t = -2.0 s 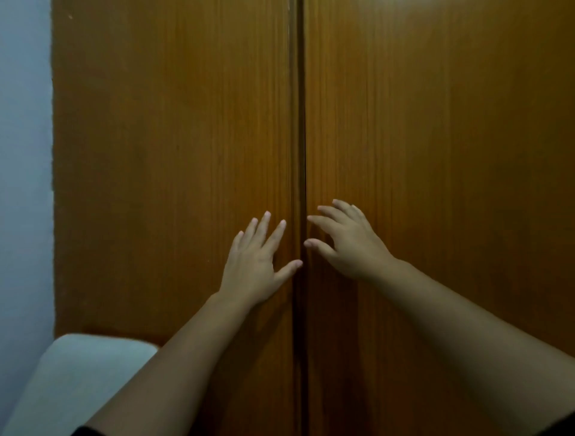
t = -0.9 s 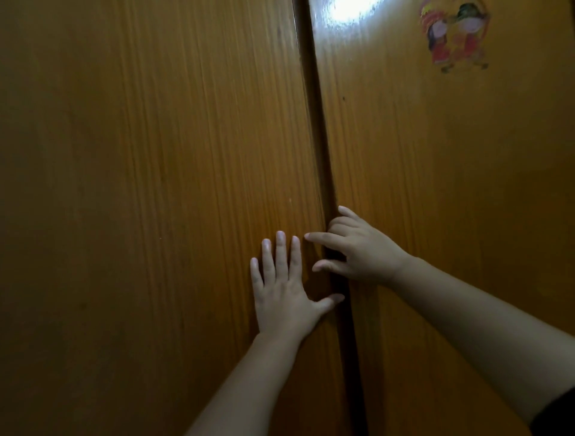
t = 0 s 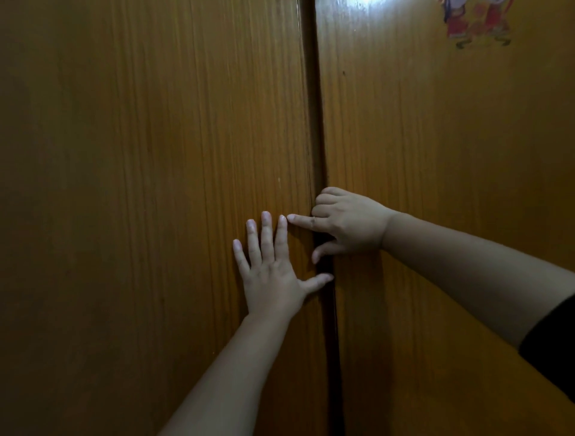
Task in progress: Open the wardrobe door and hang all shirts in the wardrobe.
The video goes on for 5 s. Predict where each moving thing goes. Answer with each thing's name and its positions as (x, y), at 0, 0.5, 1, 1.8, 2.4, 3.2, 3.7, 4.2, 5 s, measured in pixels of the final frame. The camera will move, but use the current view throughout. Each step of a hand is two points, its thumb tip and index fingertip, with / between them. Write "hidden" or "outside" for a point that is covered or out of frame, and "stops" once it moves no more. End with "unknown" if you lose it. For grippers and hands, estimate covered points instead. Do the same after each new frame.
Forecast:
wooden wardrobe door with cartoon sticker: (454, 189) (444, 188) (443, 183) (522, 196) outside outside outside outside outside
left hand: (330, 272)/(277, 217) (333, 275)/(278, 213) (340, 276)/(277, 211) (396, 321)/(333, 209) unknown
right hand: (311, 254)/(288, 212) (311, 259)/(281, 212) (306, 256)/(288, 216) (365, 268)/(358, 206) outside unknown

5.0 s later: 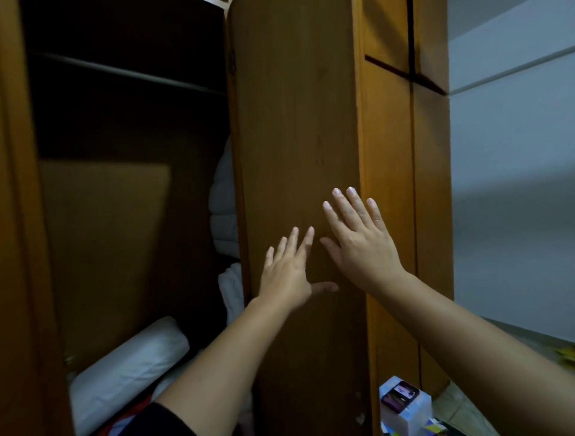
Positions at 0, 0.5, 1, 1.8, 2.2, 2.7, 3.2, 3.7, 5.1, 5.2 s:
left hand: (338, 281)/(310, 223) (133, 327)/(117, 279) outside unknown
right hand: (323, 236)/(328, 207) (132, 302)/(149, 262) outside unknown

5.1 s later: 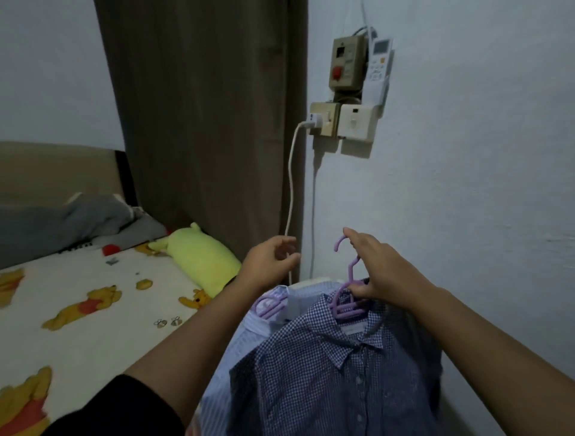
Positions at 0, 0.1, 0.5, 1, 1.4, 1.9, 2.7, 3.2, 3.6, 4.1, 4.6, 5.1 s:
dark blue checked shirt on purple hanger: (346, 391) (332, 399) (311, 414) (311, 410) (312, 388) (349, 337) (489, 313) outside outside hidden hidden hidden
light blue striped shirt on purple hanger: (238, 351) (238, 351) (265, 318) (271, 310) (302, 273) (283, 253) (504, 186) hidden hidden hidden hidden hidden
left hand: (300, 255)/(296, 239) (278, 270)/(273, 255) (265, 303)/(255, 286) (256, 300)/(254, 276) (287, 272)/(284, 243) (371, 217)/(380, 190) outside outside unknown
right hand: (344, 286)/(340, 228) (325, 296)/(320, 240) (290, 309)/(287, 260) (291, 303)/(289, 257) (311, 284)/(314, 235) (384, 229)/(406, 168) outside unknown

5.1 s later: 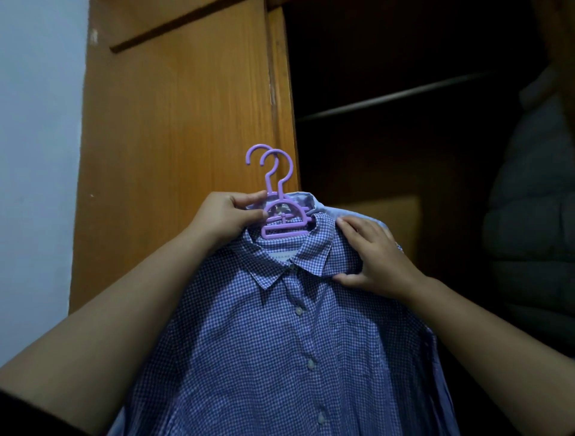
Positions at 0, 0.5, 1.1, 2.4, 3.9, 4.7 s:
dark blue checked shirt on purple hanger: (301, 346) (338, 327) (369, 324) (466, 265) (417, 200) (415, 203)
light blue striped shirt on purple hanger: (341, 214) (361, 206) (244, 328) (257, 300) (319, 228) (319, 226)
left hand: (267, 214)/(268, 195) (313, 202)/(306, 200) (300, 217)/(297, 197) (255, 183)/(261, 163) (303, 164)/(305, 143) (305, 162)/(304, 141)
right hand: (332, 278)/(337, 215) (362, 265)/(359, 209) (408, 258)/(397, 202) (457, 153)/(454, 76) (406, 139)/(416, 113) (402, 144)/(405, 114)

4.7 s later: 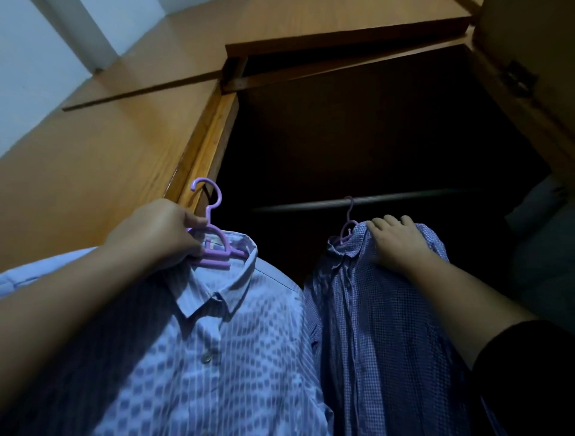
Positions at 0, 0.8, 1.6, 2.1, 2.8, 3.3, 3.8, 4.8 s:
dark blue checked shirt on purple hanger: (386, 342) (440, 246) stops
light blue striped shirt on purple hanger: (202, 364) (243, 408) (289, 375) (318, 361) (323, 334) (339, 334) (380, 339) (387, 379)
left hand: (205, 247)/(213, 219) (250, 256)/(251, 227) (188, 232)/(182, 192) (192, 237)/(177, 194) (195, 243)/(168, 186) (198, 258)/(193, 200) (197, 257)/(192, 202) (76, 356)/(97, 264)
right hand: (365, 251)/(367, 215) (318, 329)/(329, 258) (364, 297)/(373, 240) (388, 285)/(403, 235) (351, 240)/(362, 220) (364, 245)/(367, 227) (417, 240)/(418, 225) (163, 356)/(204, 289)

